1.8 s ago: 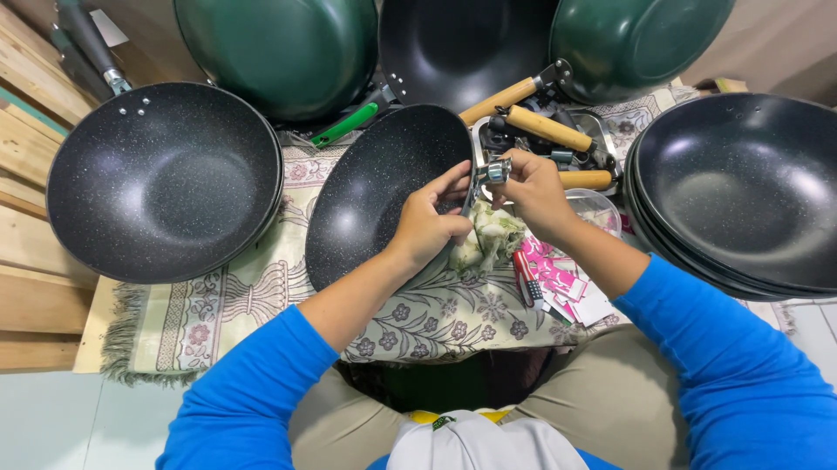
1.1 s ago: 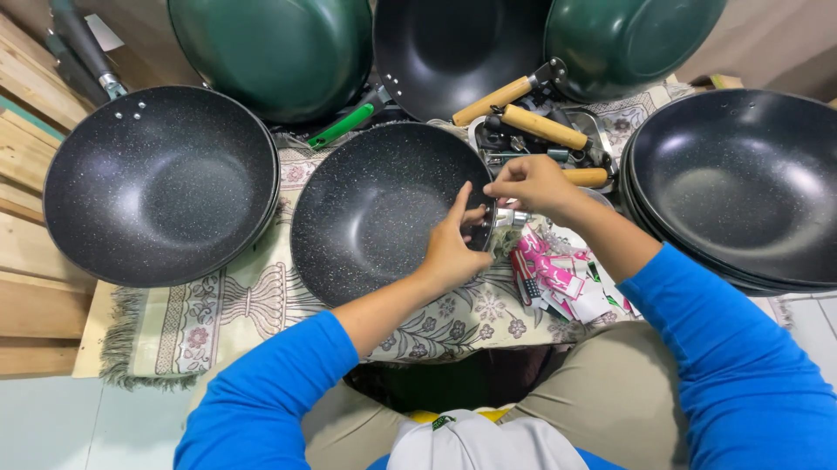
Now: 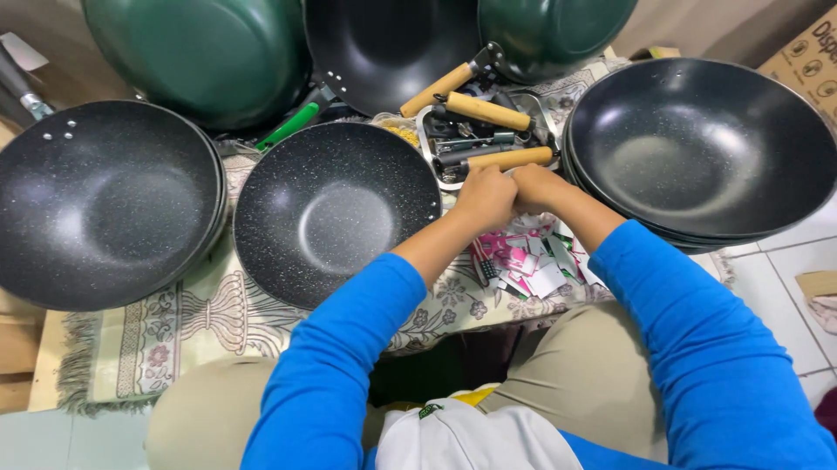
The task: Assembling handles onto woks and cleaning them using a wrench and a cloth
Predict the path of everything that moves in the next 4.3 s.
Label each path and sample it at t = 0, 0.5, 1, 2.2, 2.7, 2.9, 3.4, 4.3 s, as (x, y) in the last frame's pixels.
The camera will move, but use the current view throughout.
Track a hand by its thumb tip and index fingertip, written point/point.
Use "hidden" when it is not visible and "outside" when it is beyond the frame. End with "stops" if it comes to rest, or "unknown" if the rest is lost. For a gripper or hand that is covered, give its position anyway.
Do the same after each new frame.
left hand: (511, 207)/(507, 198) (510, 200)/(508, 200) (515, 190)/(513, 195) (515, 188)/(511, 189) (520, 183)/(519, 186) (521, 184)/(521, 180) (423, 213)/(409, 208) (408, 208)/(401, 204)
right hand: (509, 204)/(517, 207) (511, 209)/(515, 200) (516, 195)/(519, 197) (516, 192)/(518, 197) (521, 183)/(524, 185) (525, 187)/(526, 181) (422, 207)/(422, 204) (414, 200)/(417, 200)

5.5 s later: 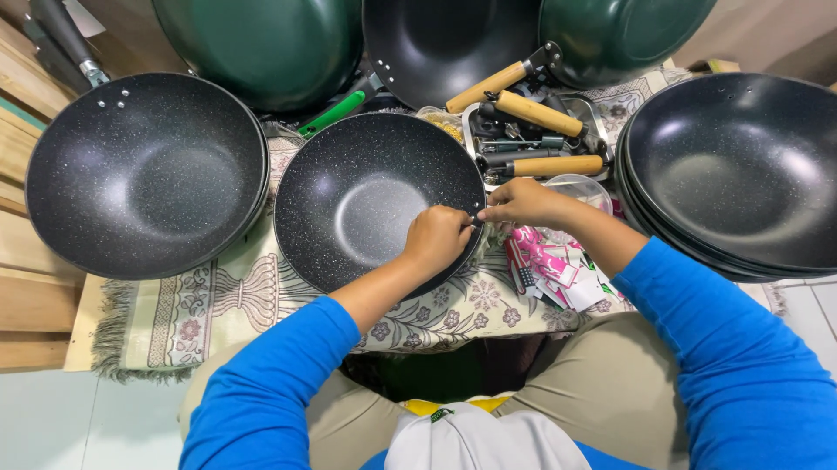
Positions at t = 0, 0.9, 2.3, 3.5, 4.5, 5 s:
left hand: (465, 229)/(467, 224) (468, 229)/(470, 224) (553, 212)/(550, 219) (571, 224)/(568, 191) (465, 178)/(467, 182) (471, 198)/(478, 188)
right hand: (478, 219)/(485, 219) (479, 218)/(488, 223) (556, 208)/(559, 204) (557, 184)/(560, 186) (471, 185)/(470, 170) (476, 190)/(484, 179)

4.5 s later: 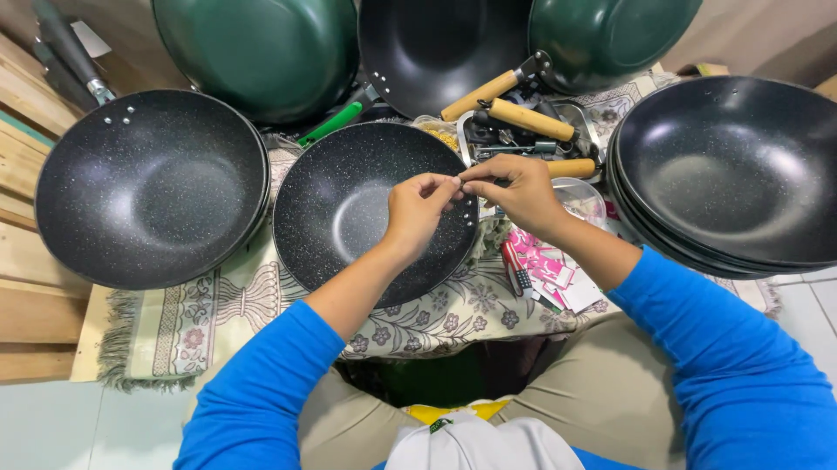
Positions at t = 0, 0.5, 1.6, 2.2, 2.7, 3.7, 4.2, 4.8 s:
black speckled wok with metal handle bracket: (373, 214) (373, 214) (358, 194) stops
left hand: (458, 180)/(460, 183) (464, 199)/(471, 189) (447, 191)/(445, 166) (442, 188)/(442, 160) (440, 188)/(441, 158) (435, 184)/(434, 154) (434, 185)/(434, 154) (442, 189)/(440, 162)
right hand: (464, 186)/(462, 171) (470, 192)/(477, 180) (476, 167)/(475, 159) (452, 167)/(454, 155) (454, 162)/(453, 160) (450, 166)/(451, 162) (448, 166)/(450, 173) (449, 167)/(452, 160)

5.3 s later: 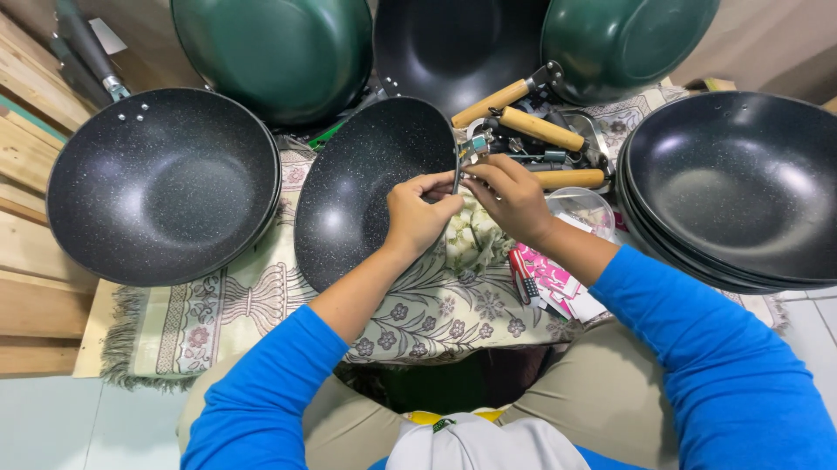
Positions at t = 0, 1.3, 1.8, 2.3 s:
left hand: (458, 200)/(455, 173) (455, 196)/(451, 168) (453, 198)/(451, 167) (440, 190)/(441, 162)

